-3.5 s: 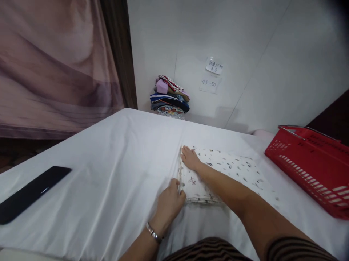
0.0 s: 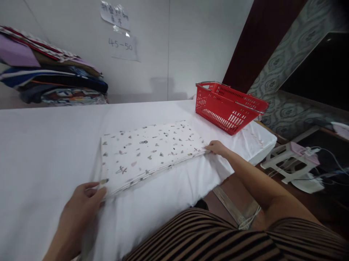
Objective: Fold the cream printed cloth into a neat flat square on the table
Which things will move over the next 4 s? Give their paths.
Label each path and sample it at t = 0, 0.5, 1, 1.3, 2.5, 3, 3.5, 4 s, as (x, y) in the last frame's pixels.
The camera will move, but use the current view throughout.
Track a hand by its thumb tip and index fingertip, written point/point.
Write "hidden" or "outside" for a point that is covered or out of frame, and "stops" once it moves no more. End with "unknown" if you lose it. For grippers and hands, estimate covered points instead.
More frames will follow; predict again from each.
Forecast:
left hand: (103, 187)/(97, 186) (106, 189)/(95, 187) (133, 173)/(130, 175) (174, 162)/(173, 163) (177, 162)/(176, 165) (178, 164)/(179, 163) stops
right hand: (204, 148)/(208, 149) (205, 149)/(209, 148) (197, 153)/(195, 154) (195, 154)/(192, 154) (197, 154)/(194, 155) (204, 153)/(200, 152) (208, 151)/(203, 150) (206, 151)/(204, 152)

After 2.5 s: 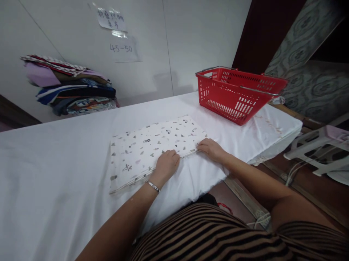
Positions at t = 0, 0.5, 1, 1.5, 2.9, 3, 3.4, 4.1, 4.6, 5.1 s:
left hand: (178, 158)/(178, 161) (179, 160)/(181, 159) (178, 160)/(180, 159) (178, 160)/(180, 158) (177, 160)/(180, 160) (177, 160)/(180, 160) (178, 161)/(180, 160) (178, 160)/(180, 160) (178, 160)/(179, 162) (167, 167)/(169, 168)
right hand: (199, 149)/(197, 150) (207, 147)/(203, 147) (211, 145)/(206, 145) (209, 145)/(207, 147) (207, 144)/(202, 141) (201, 145)/(196, 141) (200, 150)/(197, 141) (196, 150)/(194, 152) (197, 153)/(194, 153) (192, 164)/(184, 156)

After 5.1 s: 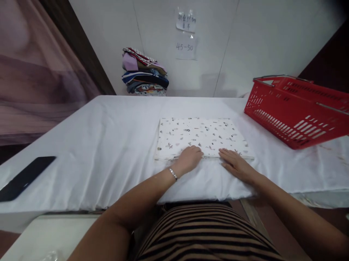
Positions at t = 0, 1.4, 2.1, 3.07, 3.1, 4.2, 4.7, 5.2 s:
left hand: (201, 157)/(201, 158) (181, 157)/(182, 158) (172, 158)/(172, 160) (178, 160)/(179, 160) (178, 160)/(179, 160) (179, 158)/(178, 145) (179, 158)/(179, 144) (179, 138)/(176, 130)
right hand: (223, 164)/(217, 154) (199, 157)/(197, 157) (200, 157)/(197, 158) (190, 158)/(188, 160) (190, 158)/(188, 160) (221, 141)/(222, 134) (206, 125)/(210, 119) (203, 122)/(206, 118)

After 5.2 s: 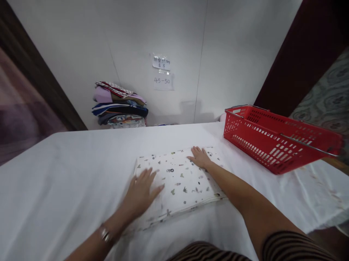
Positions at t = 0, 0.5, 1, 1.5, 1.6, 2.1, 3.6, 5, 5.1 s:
cream printed cloth: (179, 179) (179, 179) (179, 179) (179, 179) (179, 179) (179, 179) (171, 190) (208, 166) (209, 165)
right hand: (188, 157)/(191, 149) (183, 157)/(187, 148) (169, 161)/(171, 152) (197, 154)/(201, 147) (198, 153)/(203, 146) (193, 166)/(195, 157) unknown

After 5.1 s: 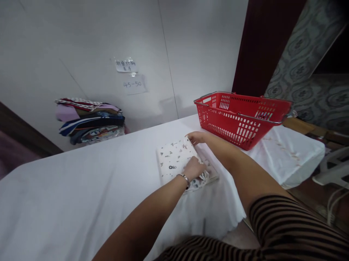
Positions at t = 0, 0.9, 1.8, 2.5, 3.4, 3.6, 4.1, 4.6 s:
cream printed cloth: (182, 159) (183, 159) (180, 168) (182, 167) (182, 169) (181, 169) (177, 170) (177, 170)
left hand: (205, 166)/(199, 163) (210, 160)/(206, 158) (182, 194)/(174, 177) (177, 193)/(176, 174) (173, 197)/(177, 181) (175, 200)/(176, 182) (189, 183)/(181, 169) (179, 167)/(173, 158)
right hand: (186, 141)/(184, 141) (189, 145)/(190, 134) (211, 185)/(200, 174) (213, 173)/(202, 167) (212, 176)/(201, 172) (213, 178)/(202, 173) (187, 167)/(187, 155) (181, 154)/(183, 145)

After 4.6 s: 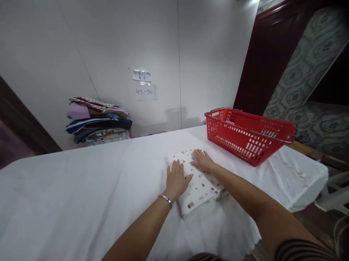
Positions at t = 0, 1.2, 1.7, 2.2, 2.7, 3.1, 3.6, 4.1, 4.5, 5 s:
cream printed cloth: (195, 179) (185, 165) (186, 164) (186, 163) (177, 177) (180, 177) (182, 179) (164, 166) (142, 154) (142, 177)
left hand: (191, 176)/(183, 166) (171, 150)/(165, 148) (199, 197)/(203, 182) (180, 184)/(193, 178) (152, 207)/(158, 191) (168, 199)/(167, 205) (166, 198)/(166, 198) unknown
right hand: (192, 163)/(193, 154) (194, 151)/(197, 153) (192, 148)/(191, 147) (196, 151)/(194, 148) (199, 162)/(198, 157) (200, 162)/(199, 157) (201, 164)/(198, 158) (192, 148)/(189, 144) (179, 151)/(180, 144) (180, 170)/(183, 162)

